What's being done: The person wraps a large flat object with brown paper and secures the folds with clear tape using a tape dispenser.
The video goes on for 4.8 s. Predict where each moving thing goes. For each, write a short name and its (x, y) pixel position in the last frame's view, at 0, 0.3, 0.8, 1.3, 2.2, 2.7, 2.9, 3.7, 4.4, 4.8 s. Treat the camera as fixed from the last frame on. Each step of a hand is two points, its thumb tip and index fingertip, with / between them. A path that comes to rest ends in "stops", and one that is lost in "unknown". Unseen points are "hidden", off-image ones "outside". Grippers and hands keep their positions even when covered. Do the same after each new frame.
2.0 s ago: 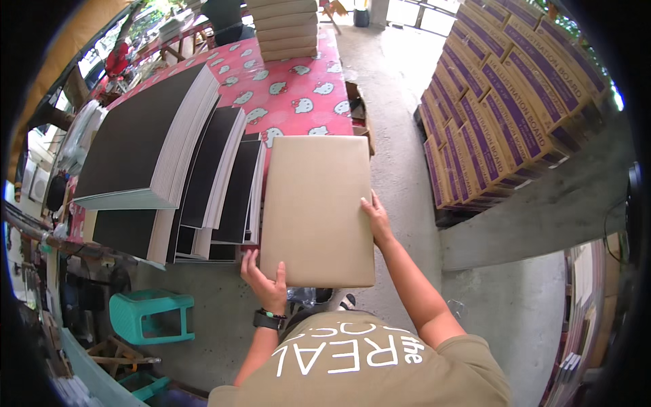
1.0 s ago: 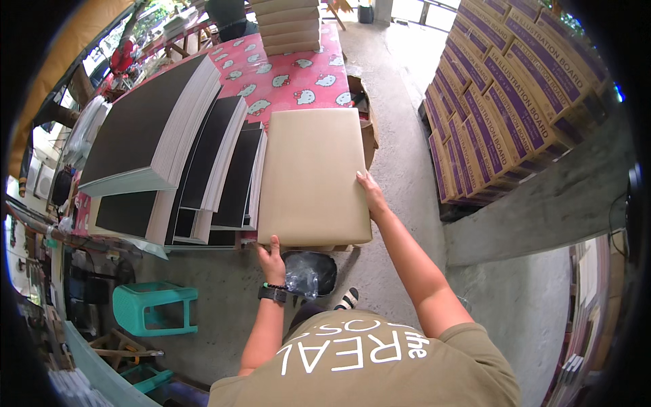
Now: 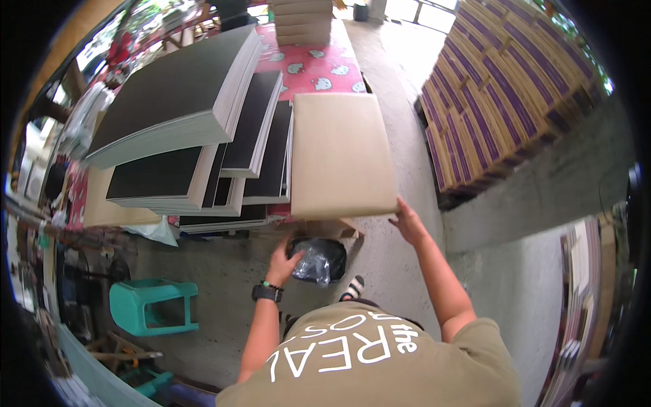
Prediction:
bundle of plastic-sleeved black boards: hidden hidden (75, 123) (75, 123) (70, 125) (64, 153) (65, 165) (95, 169) (92, 167) (108, 164)
left hand: (303, 250)/(290, 231) (220, 315)/(214, 304) (174, 301)/(173, 293) (104, 263)/(104, 261) (74, 208)/(76, 208) (60, 179)/(64, 175) (58, 168)/(64, 163) (83, 187)/(82, 179) (85, 197)/(85, 187) (90, 195)/(87, 186)
right hand: (400, 197)/(389, 196) (396, 229)/(388, 230) (180, 286)/(185, 274) (106, 217)/(107, 210) (75, 126)/(90, 121) (73, 151)/(81, 145) (77, 178)/(84, 170) (121, 196)/(126, 177) (103, 200)/(113, 182) (122, 195)/(126, 170)

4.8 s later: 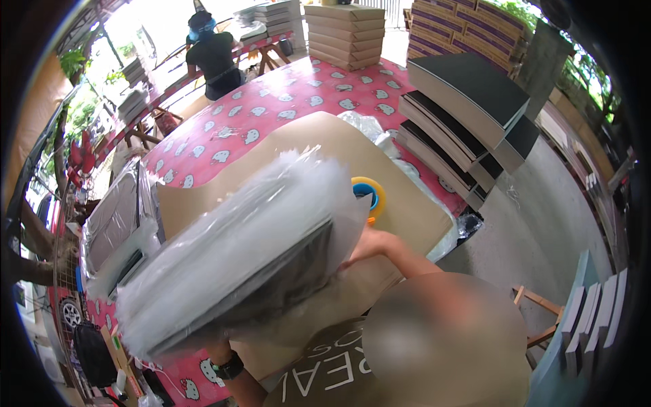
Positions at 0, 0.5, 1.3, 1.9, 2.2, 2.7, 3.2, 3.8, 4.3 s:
bundle of plastic-sleeved black boards: (244, 256) (238, 278) (227, 250) (282, 215) (287, 214) (283, 213) (282, 225) (250, 246) (226, 253)
brown wrapping paper sheet: (341, 158) (341, 158) (341, 158) (341, 158) (333, 182) (340, 188) (355, 184) (284, 217) (270, 230)
orange and blue tape dispenser: (366, 200) (380, 148) (490, 88) stops
left hand: (224, 329)/(203, 320) (215, 326)/(198, 320) (236, 333)/(218, 322) (252, 249)/(257, 273) (257, 250)/(263, 270) (259, 252)/(264, 271) (263, 256)/(260, 272) (262, 249)/(263, 262) (247, 241)/(240, 257)
right hand: (341, 265)/(324, 228) (403, 169)/(406, 145) (314, 293)/(302, 237) (307, 204)/(313, 194) (354, 132)/(362, 128) (384, 164)/(393, 155) (390, 159)/(393, 154) (270, 240)/(278, 236) (259, 258)/(267, 255)

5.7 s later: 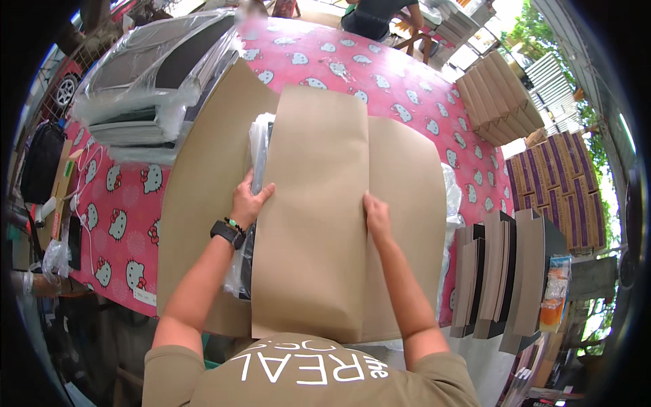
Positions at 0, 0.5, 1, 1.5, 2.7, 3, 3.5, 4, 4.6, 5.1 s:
brown wrapping paper sheet: (310, 209) (315, 215) (314, 228) (309, 214) (313, 219) (311, 216) (309, 211) (299, 225) stops
left hand: (273, 185)/(258, 167) (277, 180)/(261, 165) (277, 176)/(264, 159) (275, 179)/(260, 161) (265, 180)/(256, 162) (267, 181)/(256, 162) (268, 181)/(255, 162) (191, 176)/(180, 163) (174, 198)/(164, 183) (192, 183)/(186, 185)
right hand: (364, 195)/(360, 198) (373, 190)/(372, 204) (353, 274)/(364, 255) (354, 150)/(363, 136) (363, 272)/(363, 279) (366, 197)/(366, 205) (369, 145)/(377, 141) (337, 236)/(361, 211) (337, 236)/(361, 210) (333, 238)/(356, 212)

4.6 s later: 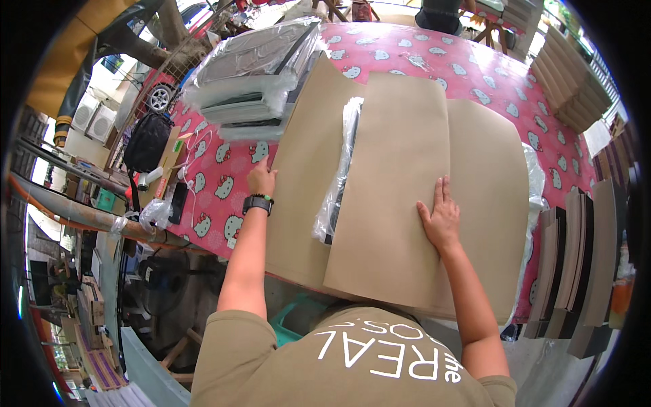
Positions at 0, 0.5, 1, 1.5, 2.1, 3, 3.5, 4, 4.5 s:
left hand: (275, 170)/(267, 157) (291, 148)/(286, 151) (381, 179)/(377, 175) (330, 155)/(342, 154) (331, 159)/(340, 158) (369, 171)/(352, 147) (348, 109)/(344, 120) (327, 192)/(326, 201) (332, 166)/(344, 169)
right hand: (420, 203)/(442, 181) (416, 204)/(437, 181) (396, 179)/(400, 181) (394, 179)/(397, 183) (437, 173)/(441, 167) (393, 165)/(389, 164) (391, 169)/(397, 175) (391, 167)/(394, 171) (449, 180)/(445, 174)

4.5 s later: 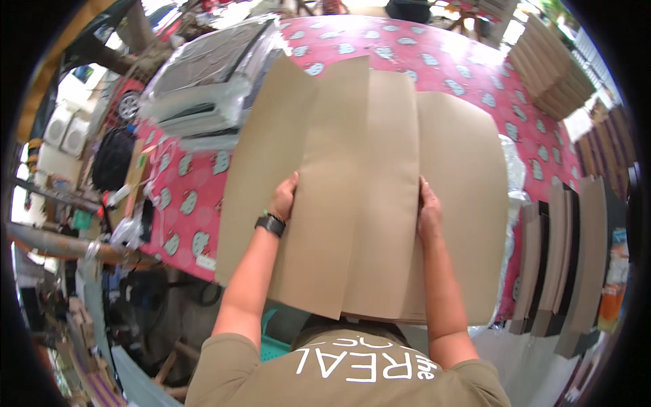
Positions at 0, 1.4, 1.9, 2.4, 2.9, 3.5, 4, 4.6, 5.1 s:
brown wrapping paper sheet: (358, 191) (377, 198) (371, 196) (368, 196) (351, 183) (365, 183) (377, 187) (369, 194) (384, 191)
orange and blue tape dispenser: (614, 283) (614, 283) (623, 281) (361, 180) (367, 189) (366, 182) (379, 192) (374, 198) (363, 337)
left hand: (296, 173)/(311, 175) (364, 163)/(359, 136) (373, 163)/(370, 137) (376, 154)/(381, 139) (393, 133)/(386, 149) (398, 126)/(393, 125) (386, 107)/(387, 89) (391, 144)/(397, 118) (395, 143)/(395, 114)
right hand: (423, 182)/(419, 174) (420, 295)/(426, 271) unknown

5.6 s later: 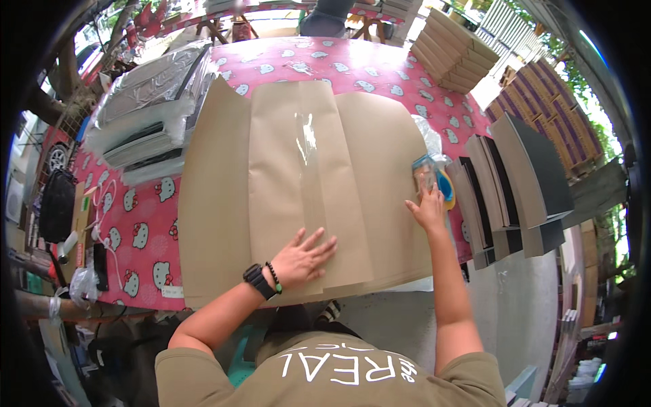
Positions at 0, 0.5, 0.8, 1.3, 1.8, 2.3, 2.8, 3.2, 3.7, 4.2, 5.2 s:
brown wrapping paper sheet: (303, 183) (311, 186) (312, 195) (302, 201) (299, 197) (297, 196) (295, 193) (300, 195) (295, 195) (298, 189) (302, 190)
left hand: (323, 269)/(335, 246) (307, 136)/(310, 122) (313, 118)/(305, 114) (312, 114)/(300, 116) (318, 116)/(299, 115) (315, 113)/(298, 112) (308, 113)/(295, 110) (290, 148)/(293, 126) (264, 246)/(285, 213) (270, 245)/(271, 214) (264, 232)/(284, 225)
right hand: (413, 203)/(429, 177) (369, 312)/(362, 310) (330, 280)/(340, 275) (298, 268)/(310, 266) (297, 267)/(309, 265) (295, 261)/(309, 259) (293, 261)/(308, 259) (290, 274)/(305, 263) (289, 267)/(298, 252) (289, 296)/(294, 287) (271, 242)/(270, 240)

